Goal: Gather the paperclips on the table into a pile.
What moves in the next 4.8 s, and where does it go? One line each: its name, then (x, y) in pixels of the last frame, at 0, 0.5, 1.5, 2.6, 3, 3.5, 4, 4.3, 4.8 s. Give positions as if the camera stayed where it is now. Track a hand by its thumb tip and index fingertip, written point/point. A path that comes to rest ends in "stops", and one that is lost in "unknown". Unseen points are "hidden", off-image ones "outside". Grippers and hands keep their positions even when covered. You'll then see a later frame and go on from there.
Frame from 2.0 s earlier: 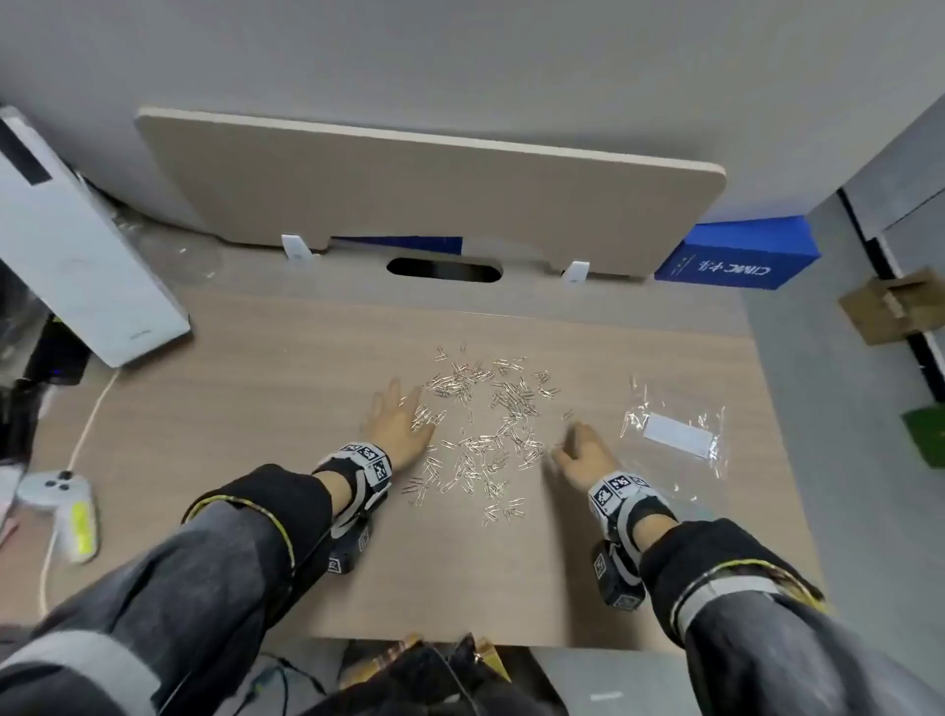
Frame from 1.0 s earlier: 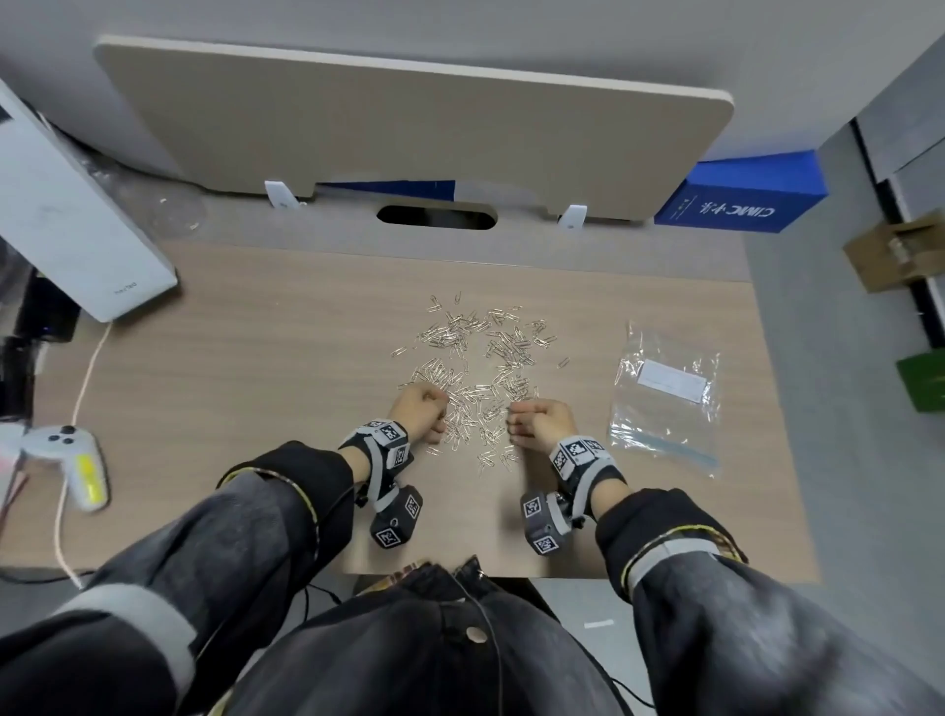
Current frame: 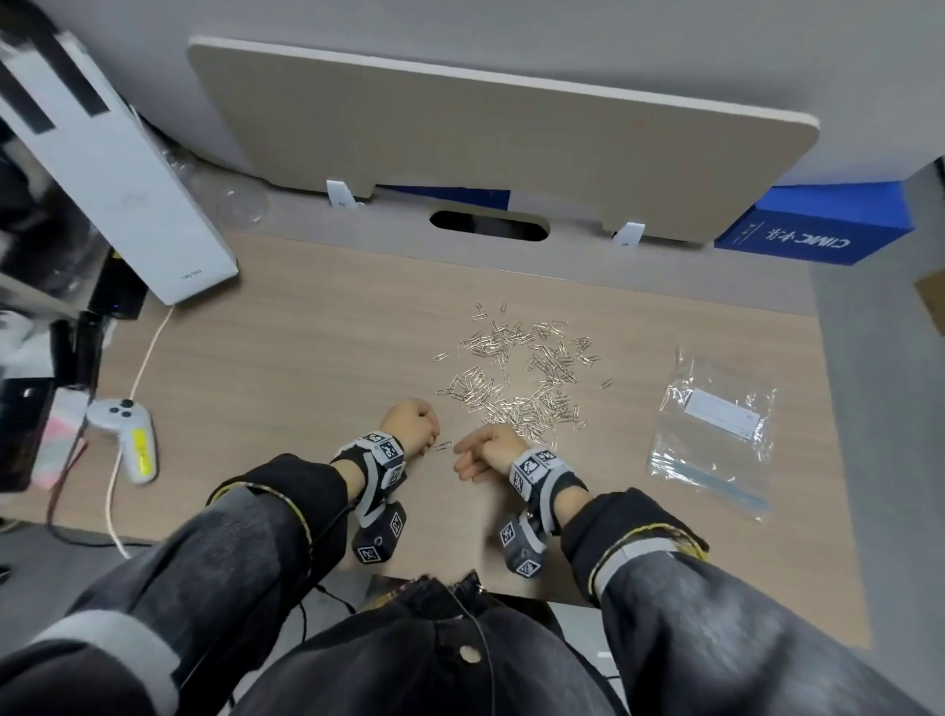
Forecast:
pile of silver paperclips: (520, 378) (527, 375) (526, 360) (511, 381) (524, 383) (511, 386) (510, 390) (513, 388) (517, 382)
left hand: (416, 429)/(436, 436) (473, 416)/(482, 424) (503, 399)/(492, 344) (512, 331)/(507, 294) (505, 379)/(507, 341) (483, 396)/(469, 356) (446, 411)/(444, 400) (483, 413)/(495, 413) (496, 416)/(506, 424)
right hand: (485, 457)/(458, 456) (558, 460)/(536, 468) (543, 386)/(570, 353) (519, 384)/(534, 343) (545, 357)/(569, 330) (545, 402)/(575, 374) (593, 425)/(595, 414) (554, 429)/(541, 414) (548, 437)/(524, 431)

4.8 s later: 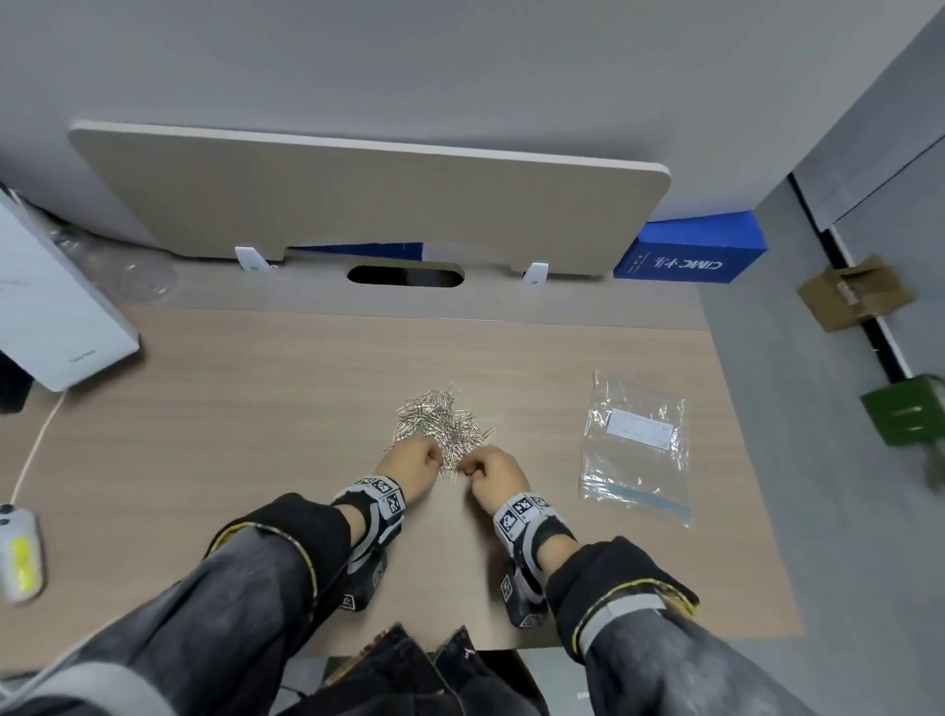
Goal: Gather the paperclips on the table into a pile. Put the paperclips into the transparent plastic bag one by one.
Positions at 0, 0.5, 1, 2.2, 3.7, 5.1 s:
pile of silver paperclips: (440, 427) (453, 420) (453, 420) (399, 428) (395, 440) (408, 441)
transparent plastic zip bag: (636, 446) (635, 443) (588, 396) (301, 442) (320, 449) (326, 456)
left hand: (427, 463)/(439, 469) (513, 457)/(521, 466) (601, 417)/(590, 385) (318, 438)/(325, 446) (350, 454)/(357, 462) (340, 451)/(351, 450)
right hand: (480, 477)/(457, 475) (632, 512)/(637, 463) (605, 443)/(605, 430) (400, 404)/(414, 394) (373, 420)/(374, 415) (405, 431)/(391, 398)

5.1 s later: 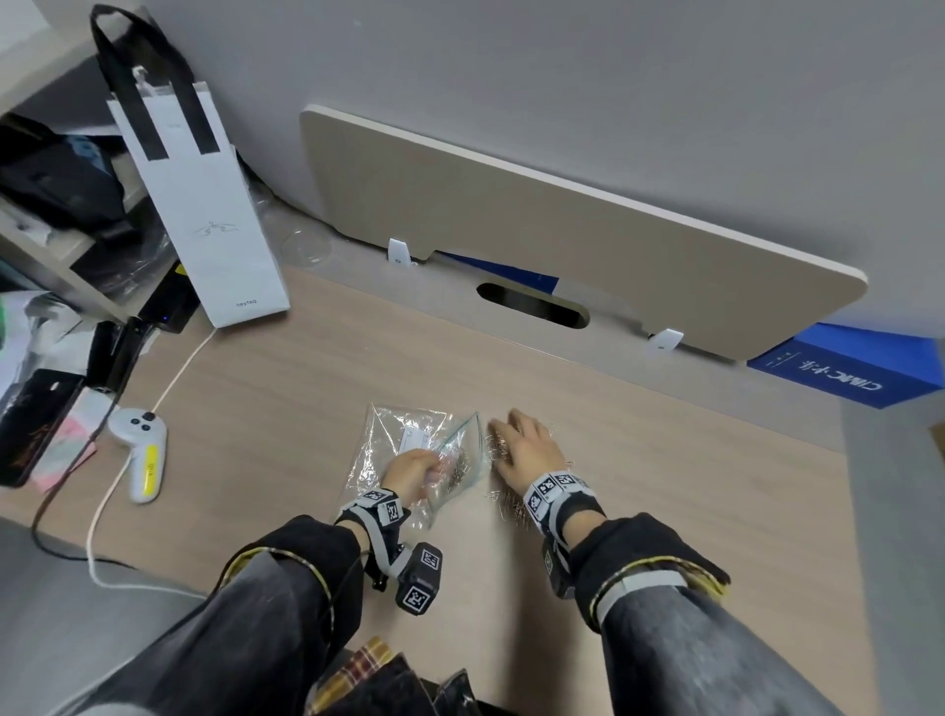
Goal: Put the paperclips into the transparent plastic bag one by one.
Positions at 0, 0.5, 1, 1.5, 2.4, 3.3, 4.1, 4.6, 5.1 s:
pile of silver paperclips: (503, 472) (513, 484) (516, 484) (508, 479) (510, 479) (496, 473) (542, 500) (526, 485) (527, 500)
left hand: (437, 460)/(445, 462) (442, 456)/(450, 458) (444, 457)/(455, 461) (442, 459)/(452, 460) (450, 459)/(456, 460) (413, 461)/(425, 463) (444, 450)/(454, 456) (443, 456)/(456, 464) (443, 453)/(459, 464)
right hand: (502, 461)/(495, 423) (539, 473)/(531, 448) (502, 514)/(515, 461) (510, 492)/(522, 474) (493, 438)/(497, 438) (510, 462)/(505, 457) (569, 496)/(586, 475) (530, 505)/(544, 492) (549, 495)/(548, 495)

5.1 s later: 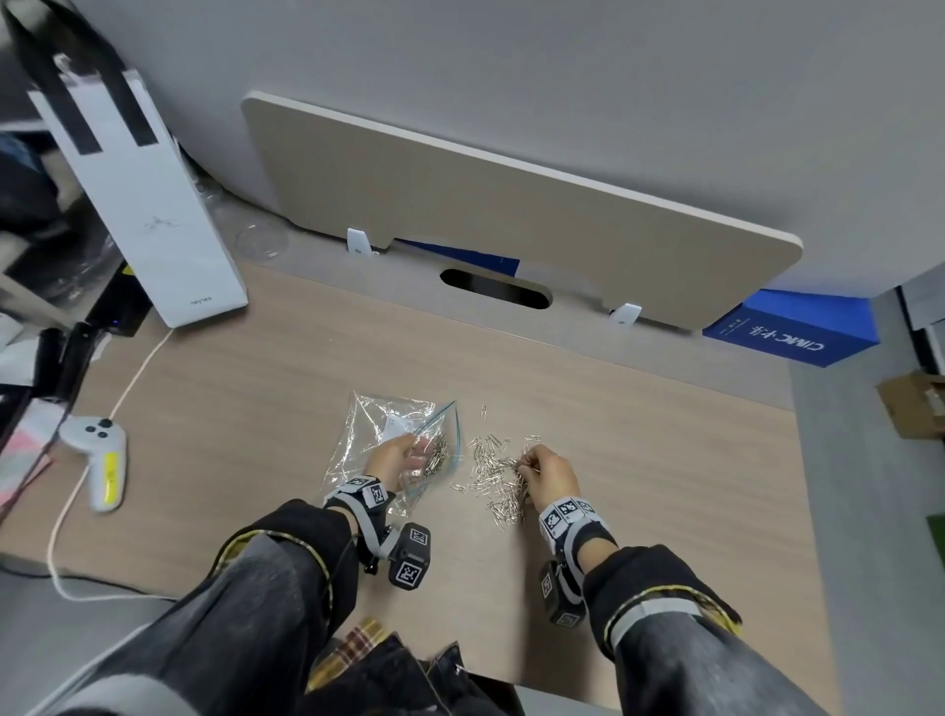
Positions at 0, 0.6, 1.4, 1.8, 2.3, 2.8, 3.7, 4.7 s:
pile of silver paperclips: (499, 477) (435, 440) (473, 462) (511, 454) (515, 470) (520, 463) (509, 460) (496, 455)
right hand: (520, 470)/(519, 470) (429, 437)/(431, 437) (484, 464)/(473, 450) (493, 512)/(481, 489) (513, 529)/(491, 532) (483, 490)/(462, 486) (508, 499)/(537, 464) (511, 459)/(516, 460)

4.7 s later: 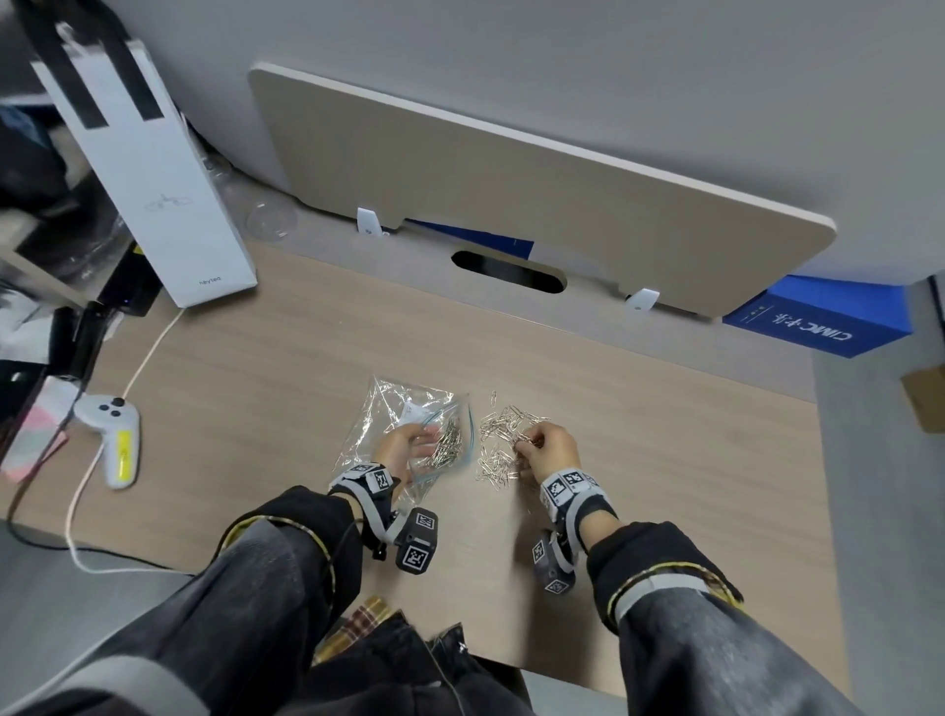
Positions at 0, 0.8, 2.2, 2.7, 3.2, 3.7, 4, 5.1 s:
pile of silver paperclips: (505, 441) (451, 433) (483, 435) (517, 457) (506, 451) (504, 455) (504, 453) (447, 439)
right hand: (521, 446)/(525, 447) (459, 426)/(449, 424) (473, 458)/(474, 440) (542, 442)/(557, 430) (489, 478)/(511, 435) (507, 454)/(514, 447) (512, 448)/(516, 446) (460, 422)/(449, 417)

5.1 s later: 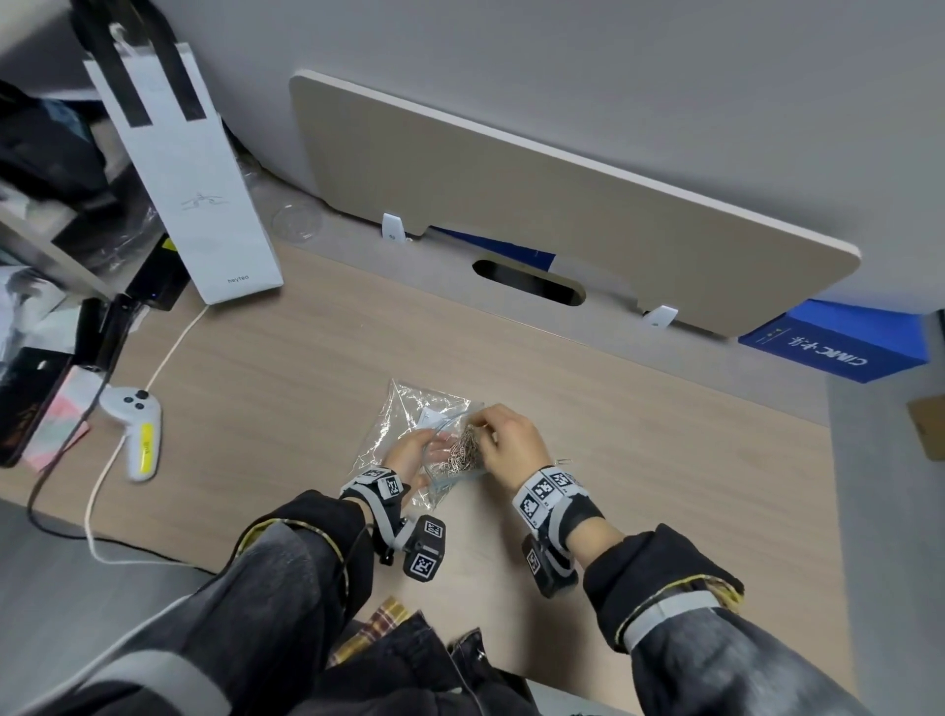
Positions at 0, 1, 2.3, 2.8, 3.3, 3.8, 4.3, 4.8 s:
pile of silver paperclips: (468, 447) (518, 456) (515, 454) (471, 447) (467, 450) (462, 449) (512, 459) (517, 464)
right hand: (481, 431)/(470, 425) (545, 499)/(518, 506) (529, 460)/(527, 458) (477, 428)/(480, 426) (540, 423)/(522, 417) (499, 459)/(499, 451) (513, 475)/(517, 445) (508, 495)/(532, 455)

